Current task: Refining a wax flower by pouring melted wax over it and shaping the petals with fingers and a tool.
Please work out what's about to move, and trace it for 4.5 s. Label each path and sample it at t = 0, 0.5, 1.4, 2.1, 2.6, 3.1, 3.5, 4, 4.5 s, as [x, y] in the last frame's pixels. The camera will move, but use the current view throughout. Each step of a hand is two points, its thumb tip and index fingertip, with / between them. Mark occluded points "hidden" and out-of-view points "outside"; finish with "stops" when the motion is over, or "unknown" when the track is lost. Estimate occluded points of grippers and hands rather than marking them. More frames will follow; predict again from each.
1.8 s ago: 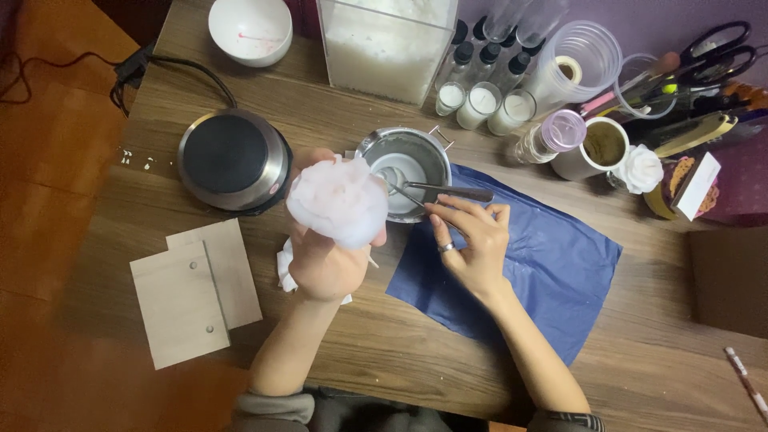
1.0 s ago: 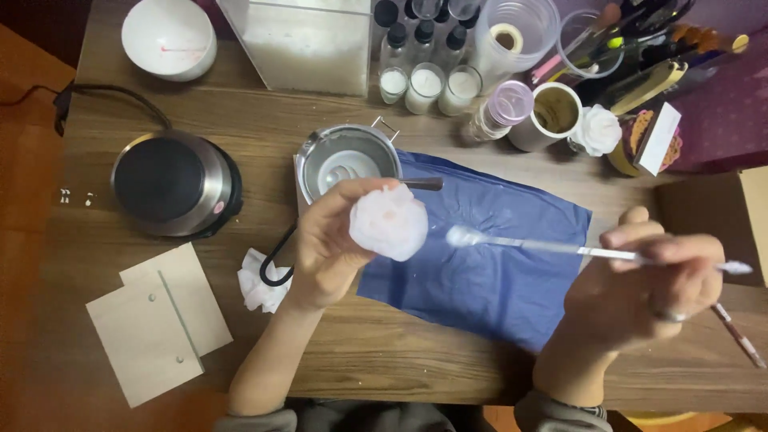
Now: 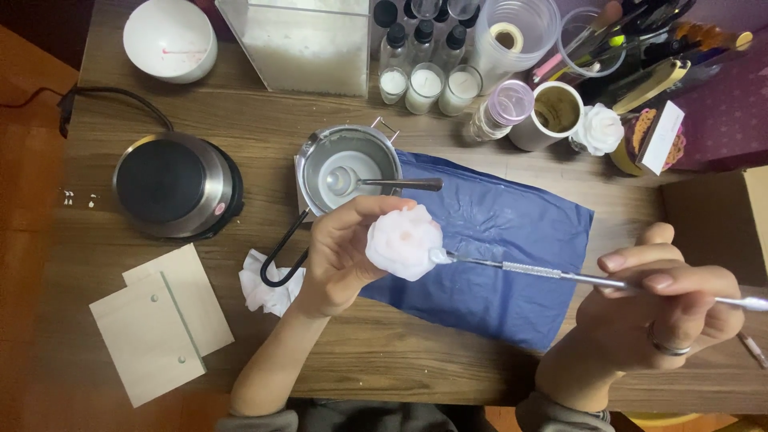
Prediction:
pale pink wax flower: [404, 242] [397, 246] [384, 281] [385, 285] [300, 245] [315, 248] [298, 248] [304, 241] [296, 240]
thin metal sculpting tool: [594, 280] [621, 261] [396, 208] [374, 207] [397, 205] [397, 206] [410, 201] [395, 217] [390, 211]
left hand: [393, 261]/[404, 207] [384, 272]/[394, 211] [379, 287]/[396, 236] [376, 289]/[394, 246] [311, 262]/[313, 221] [317, 269]/[310, 203] [307, 271]/[293, 205] [303, 264]/[301, 209] [305, 262]/[295, 212]
right hand: [694, 295]/[655, 296] [715, 300]/[686, 283] [408, 223]/[400, 212] [381, 237]/[388, 231] [412, 211]/[402, 202] [412, 216]/[403, 208] [426, 212]/[416, 203] [397, 221]/[388, 211] [407, 225]/[395, 225]

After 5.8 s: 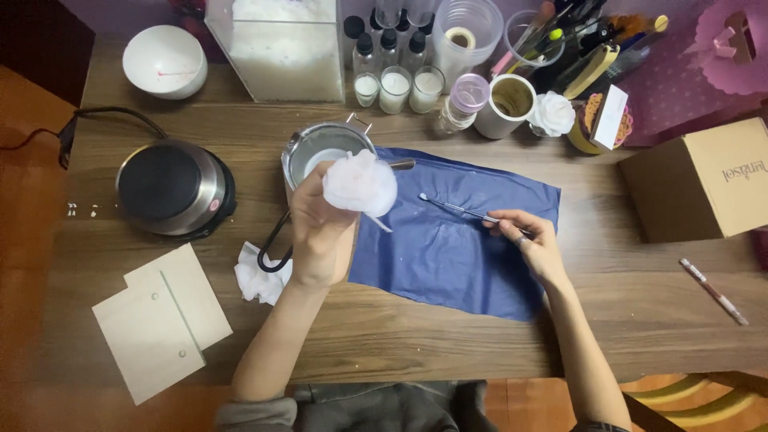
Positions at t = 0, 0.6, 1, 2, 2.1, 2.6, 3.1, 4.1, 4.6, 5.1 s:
pale pink wax flower: [360, 185] [356, 187] [370, 198] [412, 239] [412, 238] [413, 240] [411, 241] [393, 230] [402, 245] [412, 239]
left hand: [356, 204]/[353, 173] [354, 208]/[354, 179] [369, 219]/[367, 188] [417, 246]/[408, 222] [415, 246]/[407, 222] [417, 249]/[408, 224] [414, 247]/[407, 224] [393, 237]/[386, 220] [401, 248]/[395, 229] [410, 244]/[411, 218]
right hand: [499, 222]/[490, 213] [495, 223]/[487, 214] [494, 226]/[493, 217] [434, 228]/[428, 234] [431, 226]/[428, 232] [434, 224]/[429, 231] [434, 219]/[428, 235] [428, 250]/[420, 249] [433, 241]/[426, 250] [440, 222]/[436, 232]

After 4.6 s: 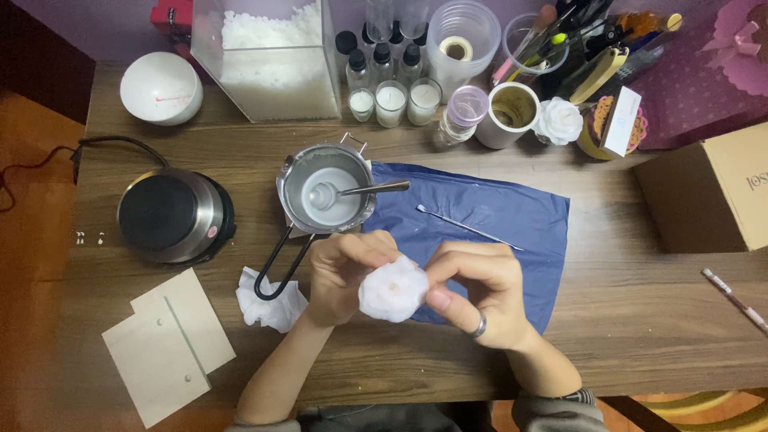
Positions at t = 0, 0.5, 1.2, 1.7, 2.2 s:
pale pink wax flower: [392, 289] [403, 283] [409, 287] [384, 246] [207, 259]
left hand: [393, 290]/[386, 268] [402, 285]/[402, 258] [402, 289]/[410, 259] [372, 236]/[389, 232] [196, 276]/[215, 229]
right hand: [421, 291]/[417, 296] [429, 270]/[427, 276] [428, 270]/[428, 275] [410, 249]/[414, 232] [400, 227]/[409, 242]

